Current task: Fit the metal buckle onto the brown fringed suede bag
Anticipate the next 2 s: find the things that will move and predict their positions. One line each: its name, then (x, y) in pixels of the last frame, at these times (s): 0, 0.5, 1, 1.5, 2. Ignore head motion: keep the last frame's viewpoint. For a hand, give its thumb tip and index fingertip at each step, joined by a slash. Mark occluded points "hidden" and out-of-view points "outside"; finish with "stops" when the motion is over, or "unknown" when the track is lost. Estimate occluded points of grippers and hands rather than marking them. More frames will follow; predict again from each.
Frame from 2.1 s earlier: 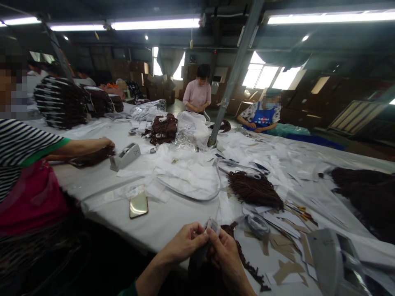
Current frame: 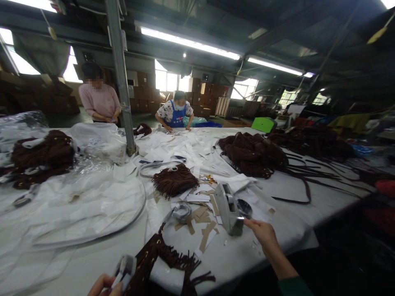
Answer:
coiled strap wrapped in white paper: hidden (132, 270) (141, 272) (141, 268) (139, 266)
right hand: (244, 219)/(244, 224) (241, 241)/(242, 250) (146, 280)/outside (142, 273)/(154, 293) (140, 277)/(145, 284)

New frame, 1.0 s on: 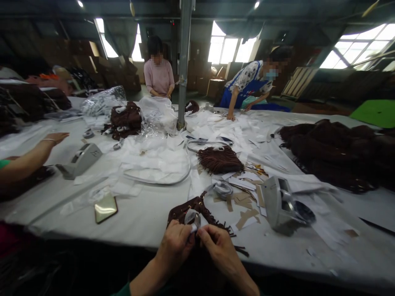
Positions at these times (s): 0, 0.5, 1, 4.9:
left hand: (192, 232)/(195, 232) (191, 232)/(194, 231) (188, 227)/(189, 226) (194, 222)/(190, 226)
right hand: (199, 227)/(201, 242) (193, 221)/(201, 239) (193, 223)/(194, 230) (295, 244)/(291, 252)

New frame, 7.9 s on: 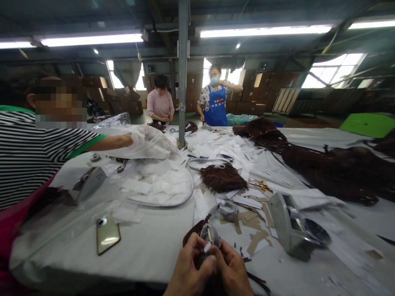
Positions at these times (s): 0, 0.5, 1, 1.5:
brown fringed suede bag: (204, 251) (204, 251) (204, 251) (202, 261)
coiled strap wrapped in white paper: (209, 237) (210, 242) (204, 229) (157, 203)
left hand: (213, 248)/(208, 251) (203, 243)/(199, 251) (203, 240)/(198, 233) (158, 205)/(162, 214)
right hand: (210, 244)/(203, 242) (205, 247)/(201, 248) (202, 235)/(198, 235) (249, 223)/(244, 225)

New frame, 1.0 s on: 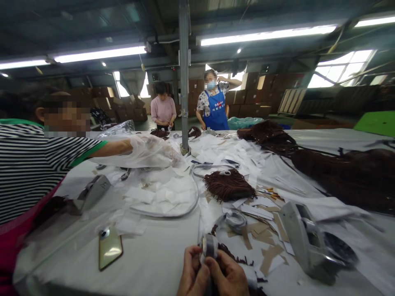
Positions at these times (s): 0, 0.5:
brown fringed suede bag: (225, 267) (197, 287)
coiled strap wrapped in white paper: (209, 247) (158, 216)
left hand: (208, 262)/(203, 251) (160, 219)/(164, 229)
right hand: (207, 255)/(202, 254) (259, 240)/(254, 241)

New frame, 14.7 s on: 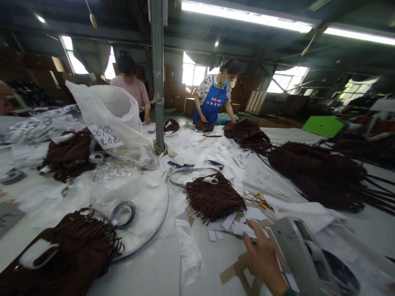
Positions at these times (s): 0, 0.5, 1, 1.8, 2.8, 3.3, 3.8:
brown fringed suede bag: (214, 197) (210, 215) outside outside outside stops
right hand: (246, 235)/(245, 222) (237, 233)/(229, 228) outside outside outside unknown

